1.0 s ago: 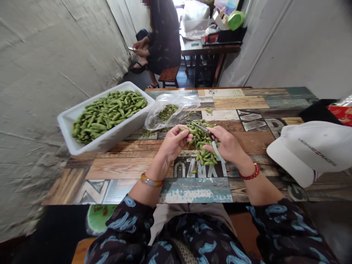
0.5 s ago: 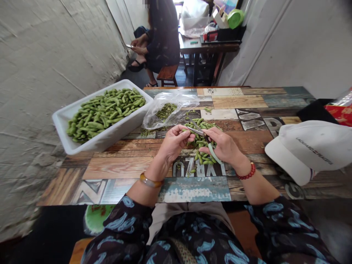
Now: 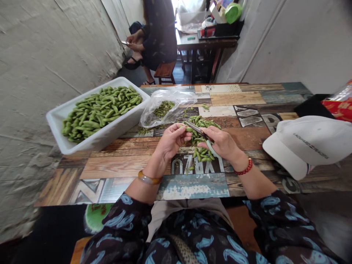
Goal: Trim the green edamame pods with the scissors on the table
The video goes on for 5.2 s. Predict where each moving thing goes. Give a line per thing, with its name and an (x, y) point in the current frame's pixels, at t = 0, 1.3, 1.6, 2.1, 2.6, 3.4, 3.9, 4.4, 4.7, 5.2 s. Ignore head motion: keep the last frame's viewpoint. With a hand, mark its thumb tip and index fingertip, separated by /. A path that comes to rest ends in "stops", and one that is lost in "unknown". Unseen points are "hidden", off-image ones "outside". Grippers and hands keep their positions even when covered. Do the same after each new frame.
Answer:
green edamame pod: hidden (183, 132) (184, 133) (184, 133) (184, 133) (184, 133) (180, 128) (183, 131) (186, 134) (175, 132)
left hand: (187, 127)/(184, 127) (194, 132)/(193, 134) (195, 134)/(197, 133) (195, 133)/(196, 134) (195, 133)/(194, 135) (194, 133)/(195, 133) (189, 128)/(184, 130) (193, 131)/(188, 131) (194, 132)/(189, 133) (179, 122)/(177, 128)

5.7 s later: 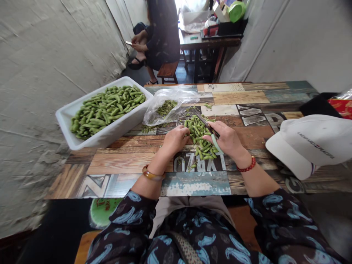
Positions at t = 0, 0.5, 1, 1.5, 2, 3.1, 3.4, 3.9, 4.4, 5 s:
scissors with pale green handles: (211, 131) (205, 133) (203, 135) (208, 133) (203, 134) (210, 133) (208, 133) (208, 132) (203, 135) (207, 133)
green edamame pod: (188, 134) (184, 129) (185, 131) (182, 128) (184, 130) (173, 128) hidden hidden hidden hidden
left hand: (189, 137)/(190, 137) (195, 129)/(193, 130) (197, 133)/(197, 132) (193, 129)/(188, 129) (196, 131)/(189, 129) (178, 119)/(177, 124) (184, 132)/(183, 133) (188, 128)/(186, 131) (195, 131)/(195, 134) (192, 129)/(187, 129)
right hand: (203, 139)/(204, 124) (199, 147)/(199, 129) (200, 146)/(199, 132) (201, 142)/(202, 129) (198, 147)/(198, 130) (203, 140)/(203, 127) (202, 141)/(202, 128) (202, 141)/(202, 128) (199, 147)/(197, 132) (201, 143)/(201, 130)

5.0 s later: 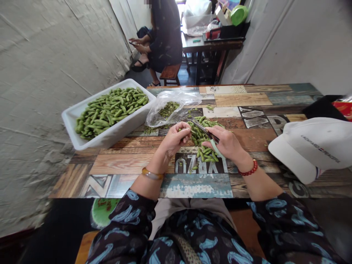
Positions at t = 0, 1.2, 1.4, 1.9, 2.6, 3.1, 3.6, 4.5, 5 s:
scissors with pale green handles: (209, 135) (205, 136) (205, 136) (206, 138) (217, 132) stops
green edamame pod: hidden hidden hidden hidden (202, 139) (195, 133) (191, 132) (180, 125) hidden
left hand: (193, 130)/(189, 130) (197, 131)/(193, 131) (197, 131)/(194, 131) (195, 133)/(190, 133) (204, 141)/(204, 140) (200, 133)/(195, 136) (195, 131)/(190, 134) (186, 128)/(184, 129) (168, 117)/(169, 119)
right hand: (202, 144)/(203, 132) (200, 149)/(201, 133) (200, 149)/(200, 133) (202, 147)/(201, 135) (208, 136)/(209, 124) stops

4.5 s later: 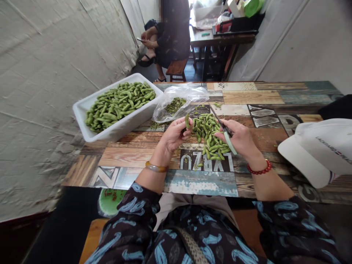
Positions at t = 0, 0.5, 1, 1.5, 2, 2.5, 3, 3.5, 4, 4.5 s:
scissors with pale green handles: (223, 130) (224, 130) (222, 131) (221, 129) (215, 133) (214, 134) (214, 136) (215, 131) (213, 132) (213, 133)
green edamame pod: hidden hidden (200, 136) (194, 128) (193, 129) (193, 130) (195, 130) (190, 131) (196, 129) (195, 128)
left hand: (193, 123)/(191, 125) (176, 112)/(176, 114) (201, 140)/(200, 139) (204, 130)/(202, 128) (206, 131)/(204, 132) (207, 133)/(206, 133) (207, 133)/(203, 134) (200, 123)/(196, 124) (204, 126)/(202, 129) (205, 127)/(203, 129)
right hand: (215, 134)/(216, 122) (215, 134)/(216, 123) (214, 134)/(215, 124) (213, 136)/(214, 124) (209, 147)/(208, 129) (209, 146)/(208, 132) (209, 145)/(208, 134) (209, 141)/(209, 126) stops

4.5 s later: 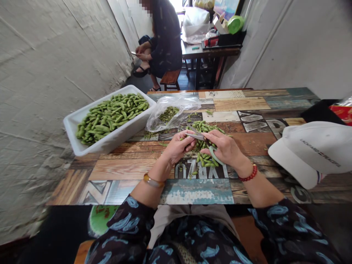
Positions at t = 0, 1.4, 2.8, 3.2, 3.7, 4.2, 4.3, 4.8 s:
scissors with pale green handles: (206, 141) (206, 140) (213, 137) (213, 137) (213, 137) (209, 138) (208, 139) (205, 140)
green edamame pod: hidden hidden hidden (188, 139) (181, 134) (183, 136) stops
left hand: (197, 136)/(195, 138) (195, 135)/(193, 139) (188, 134)/(187, 133) (189, 143)/(189, 143) (191, 134)/(190, 132) (195, 135)/(193, 136) (196, 136)/(193, 137) (198, 138)/(195, 138)
right hand: (201, 151)/(200, 136) (201, 151)/(200, 138) (205, 143)/(206, 131) (206, 142)/(207, 131) (205, 143)/(207, 131) (202, 150)/(202, 134) (202, 150)/(201, 134) (200, 153)/(199, 136)

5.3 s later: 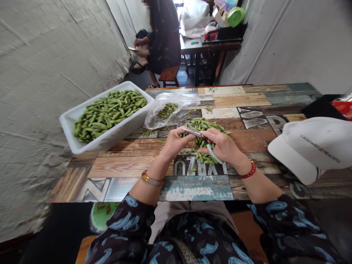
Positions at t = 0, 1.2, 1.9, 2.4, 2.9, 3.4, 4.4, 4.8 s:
scissors with pale green handles: (204, 138) (203, 137) (209, 136) (217, 129) (215, 131) (217, 129) (207, 137) (205, 138)
green edamame pod: hidden hidden hidden hidden hidden (194, 141) (184, 133) (186, 134)
left hand: (197, 136)/(196, 136) (194, 132)/(190, 132) (190, 129)/(187, 129) (201, 141)/(201, 142) (203, 150)/(204, 146) (196, 141)/(196, 142) (196, 132)/(193, 133) (197, 134)/(197, 134)
right hand: (198, 152)/(197, 135) (198, 150)/(198, 133) (203, 143)/(203, 130) (208, 134)/(210, 122) (207, 135)/(208, 124) (209, 133)/(210, 122) (201, 149)/(200, 133) (200, 151)/(198, 134)

